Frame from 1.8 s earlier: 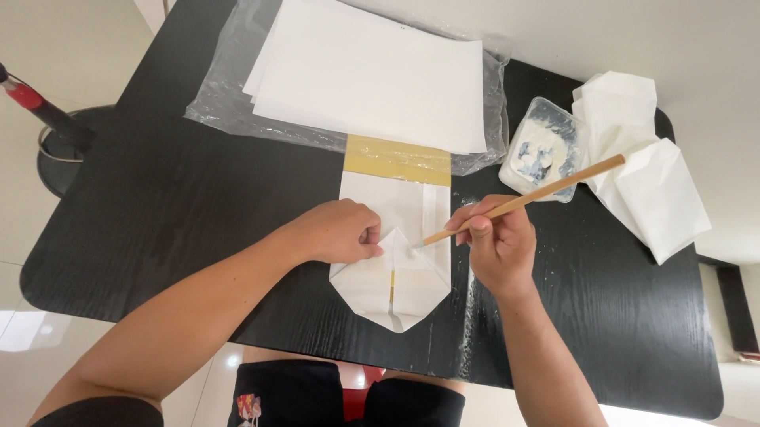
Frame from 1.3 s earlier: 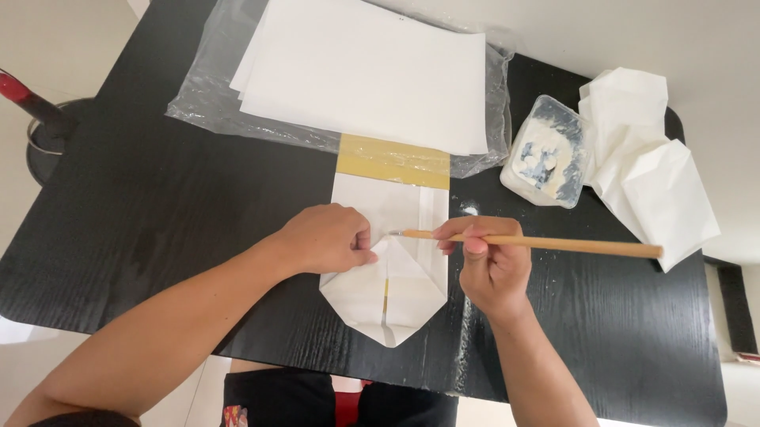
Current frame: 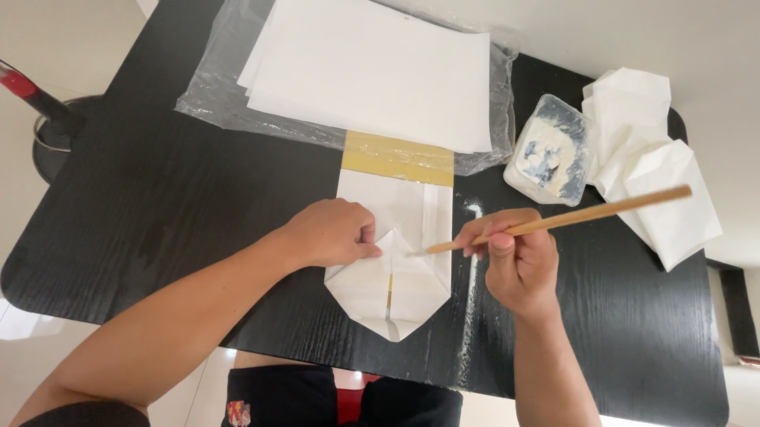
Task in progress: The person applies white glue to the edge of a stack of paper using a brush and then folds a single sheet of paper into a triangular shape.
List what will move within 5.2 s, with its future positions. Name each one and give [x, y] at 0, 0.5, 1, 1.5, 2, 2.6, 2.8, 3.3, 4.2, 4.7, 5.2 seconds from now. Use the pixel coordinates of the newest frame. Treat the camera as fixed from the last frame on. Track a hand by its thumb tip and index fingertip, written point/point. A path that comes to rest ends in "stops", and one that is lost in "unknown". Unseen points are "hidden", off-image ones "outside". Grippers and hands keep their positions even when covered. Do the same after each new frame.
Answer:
long wooden glue brush: [549, 223] [553, 227] [524, 233] [519, 226] [514, 222] [520, 208] [500, 205] [531, 199] [511, 204] [514, 201] [526, 200]
left hand: [373, 250]/[365, 249] [373, 252]/[365, 249] [361, 255]/[340, 254] [362, 254]/[338, 258] [359, 262]/[334, 261] [354, 274]/[328, 265] stops
right hand: [500, 236]/[486, 235] [501, 235]/[486, 234] [479, 236]/[466, 237] [477, 230]/[465, 232] [477, 234]/[462, 238] [481, 215]/[491, 206] [466, 208]/[477, 209] [490, 197]/[501, 202] [470, 208]/[482, 212] [472, 209]/[484, 211] [484, 204]/[496, 207]

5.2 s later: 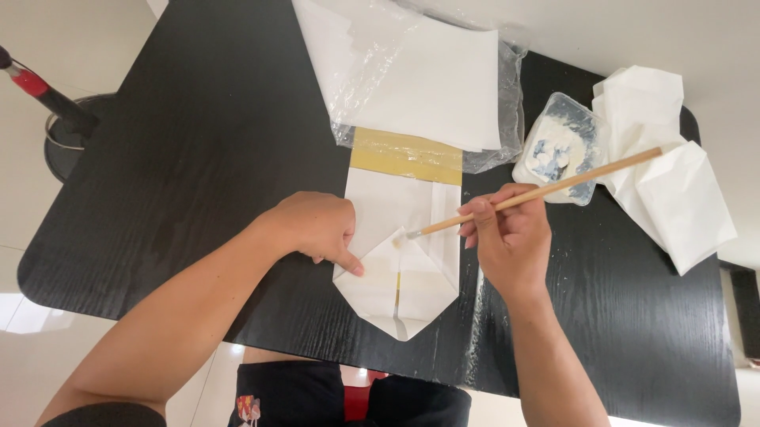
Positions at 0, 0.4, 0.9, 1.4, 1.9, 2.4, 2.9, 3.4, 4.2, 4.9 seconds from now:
long wooden glue brush: [528, 196] [510, 199] [504, 200] [509, 199] [529, 194] [562, 192] [556, 191] [562, 191] [573, 188] [539, 212]
right hand: [486, 200]/[498, 202] [473, 205]/[485, 208] [471, 206]/[483, 208] [472, 208]/[484, 210] [489, 202]/[500, 205] [510, 199]/[521, 202] [508, 204]/[520, 206] [511, 203]/[521, 206] [525, 201]/[527, 193] [477, 222]/[479, 219]

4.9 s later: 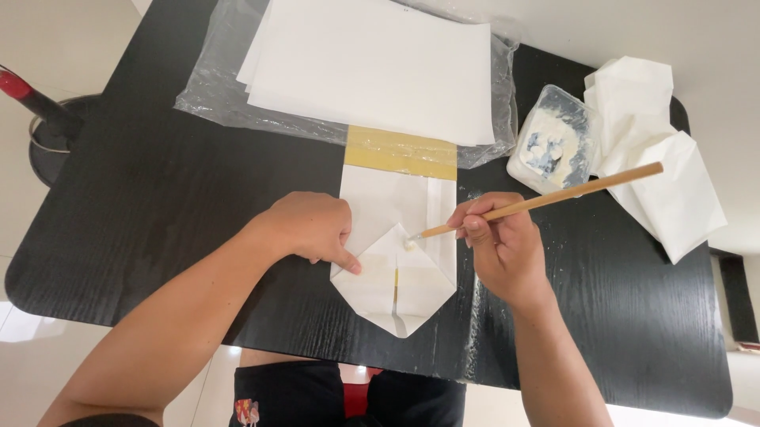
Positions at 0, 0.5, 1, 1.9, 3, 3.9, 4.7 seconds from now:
long wooden glue brush: [533, 204] [586, 195] [524, 208] [527, 199] [537, 190] [535, 193] [668, 176]
right hand: [472, 216]/[474, 213] [518, 220]/[507, 199] [467, 211]/[466, 212] [475, 199]/[481, 205] [490, 196]/[492, 200] [487, 201]/[490, 206] [647, 150]/[640, 151]

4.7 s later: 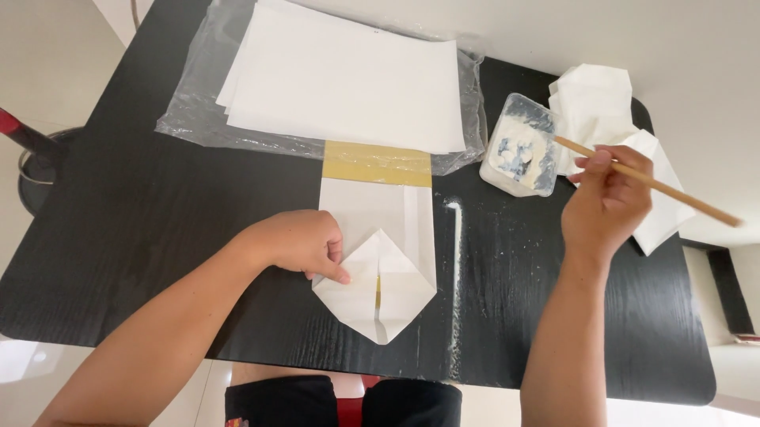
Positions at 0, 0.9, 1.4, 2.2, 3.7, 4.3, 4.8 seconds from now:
long wooden glue brush: [629, 173] [530, 200] stops
left hand: [346, 283]/[327, 277] [340, 267]/[336, 257] [340, 280]/[348, 256] [339, 278]/[355, 258] [355, 334]/[345, 293] [359, 340]/[348, 293] [366, 311]/[349, 290]
right hand: [606, 150]/[600, 152] [521, 202]/[510, 188] [395, 281]/[393, 242] [392, 283]/[384, 262] [398, 314]/[390, 278] [383, 295]/[389, 274] [395, 320]/[403, 298]

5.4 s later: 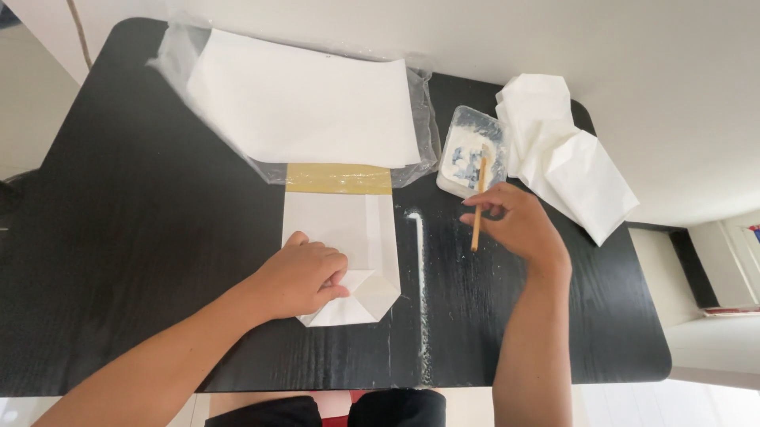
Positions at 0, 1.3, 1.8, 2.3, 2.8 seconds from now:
long wooden glue brush: [480, 199] [553, 166] [590, 178] [489, 233] [462, 260]
left hand: [344, 292]/[328, 289] [336, 338]/[339, 302] [343, 345]/[339, 306] [334, 352]/[341, 304] [334, 340]/[329, 318]
right hand: [465, 221]/[468, 206] [560, 158]/[541, 161] [630, 176]/[598, 177] [450, 257]/[448, 245] [401, 294]/[395, 297]

